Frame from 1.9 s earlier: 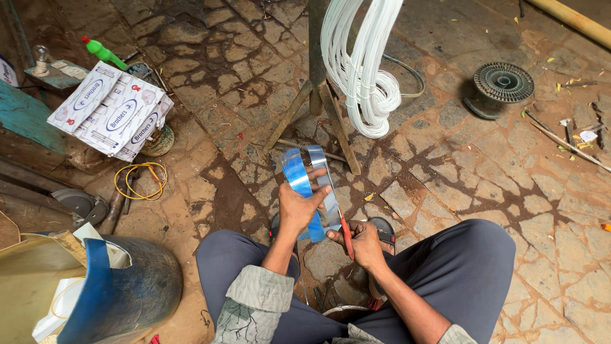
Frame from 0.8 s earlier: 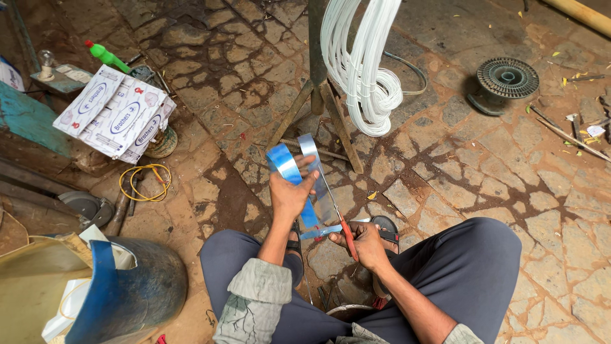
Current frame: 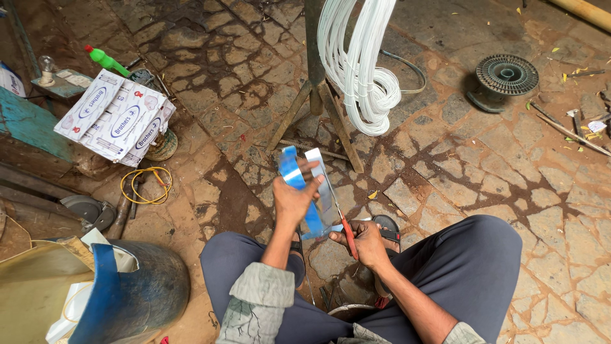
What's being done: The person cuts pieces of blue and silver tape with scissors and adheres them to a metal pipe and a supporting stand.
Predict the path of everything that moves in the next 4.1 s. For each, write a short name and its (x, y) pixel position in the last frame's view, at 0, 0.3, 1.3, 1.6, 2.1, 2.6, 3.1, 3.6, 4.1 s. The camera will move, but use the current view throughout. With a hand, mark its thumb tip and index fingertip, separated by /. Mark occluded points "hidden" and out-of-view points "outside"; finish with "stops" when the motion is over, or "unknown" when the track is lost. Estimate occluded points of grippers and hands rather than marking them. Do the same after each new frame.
red-handled scissors: (346, 226) (346, 226) (350, 217) (359, 204) (327, 223) (316, 228) (321, 153) (350, 171) (342, 219)
blue tape strips: (295, 179) (297, 181) (304, 187) (299, 192) (227, 178) (252, 185) (280, 180) (297, 185) (272, 181)
silver translucent tape strip: (322, 186) (327, 195) (335, 203) (330, 206) (356, 227) (351, 227) (340, 224) stops
silver translucent tape strip: hidden hidden hidden hidden hidden hidden hidden (330, 196) (295, 170)
left hand: (321, 179)/(311, 163) (323, 181)/(313, 164) (331, 192)/(327, 178) (325, 193)/(317, 176) (224, 169)/(249, 162) (241, 168)/(258, 166) (300, 175)/(301, 176) (326, 191)/(323, 180) (299, 173)/(289, 163)
right hand: (333, 237)/(348, 245) (333, 234)/(348, 242) (334, 226)/(345, 232) (336, 213)/(341, 208) (329, 228)/(331, 229) (317, 234)/(319, 233) (307, 167)/(308, 163) (336, 179)/(337, 180) (335, 236)/(334, 236)

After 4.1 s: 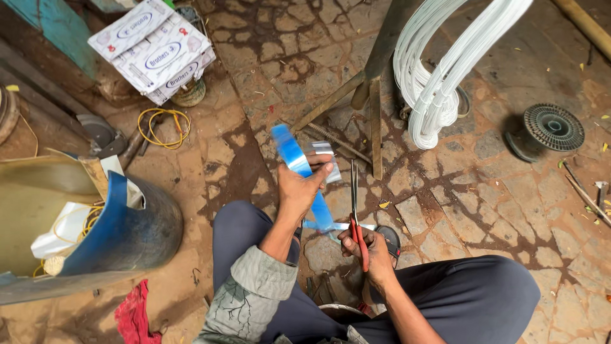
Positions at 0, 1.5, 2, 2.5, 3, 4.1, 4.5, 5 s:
blue tape strips: (300, 166) (324, 176) (319, 171) (328, 179) (325, 173) stops
silver translucent tape strip: (327, 162) (348, 169) (348, 180) (354, 182) (351, 190) (353, 187) (353, 185) (352, 192)
left hand: (331, 167)/(323, 153) (354, 196)/(352, 165) (349, 185)/(348, 165) (356, 194)/(355, 173) (354, 185)/(352, 165) (357, 186)/(355, 165) (357, 187)/(356, 168) (356, 185)/(353, 164)
right hand: (343, 240)/(341, 239) (344, 237)/(355, 243) stops

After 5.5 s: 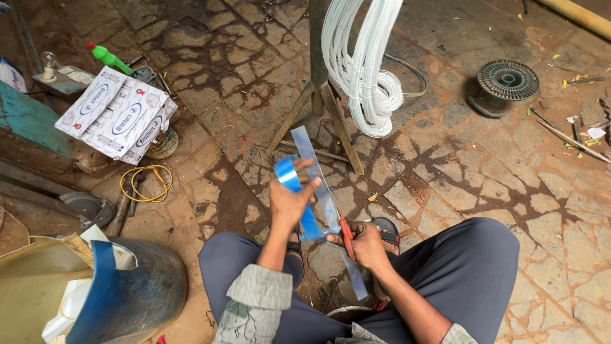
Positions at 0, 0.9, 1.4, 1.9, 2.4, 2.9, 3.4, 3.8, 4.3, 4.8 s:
red-handled scissors: (344, 226) (344, 226) (344, 225) (346, 220) (356, 211) (335, 214) (326, 219) (319, 223) (316, 186) (277, 193)
blue tape strips: (289, 178) (294, 182) (294, 184) (300, 187) (298, 194) (115, 305) outside outside outside outside
silver translucent tape strip: (326, 201) (331, 212) (331, 213) (335, 213) (346, 246) (318, 216) (361, 227) (366, 228) (366, 228) hidden
left hand: (320, 183)/(310, 163) (322, 185)/(313, 166) (323, 189)/(315, 170) (330, 196)/(326, 180) (326, 195)/(320, 180) (187, 292)/(193, 292) outside outside outside outside
right hand: (330, 238)/(351, 246) (331, 237)/(350, 245) (329, 235)/(348, 244) (331, 229)/(344, 236) (337, 222)/(341, 220) (333, 219)/(332, 218) (324, 223)/(331, 224) (321, 217)/(318, 219) (314, 196)/(317, 193) (283, 204)/(294, 198)

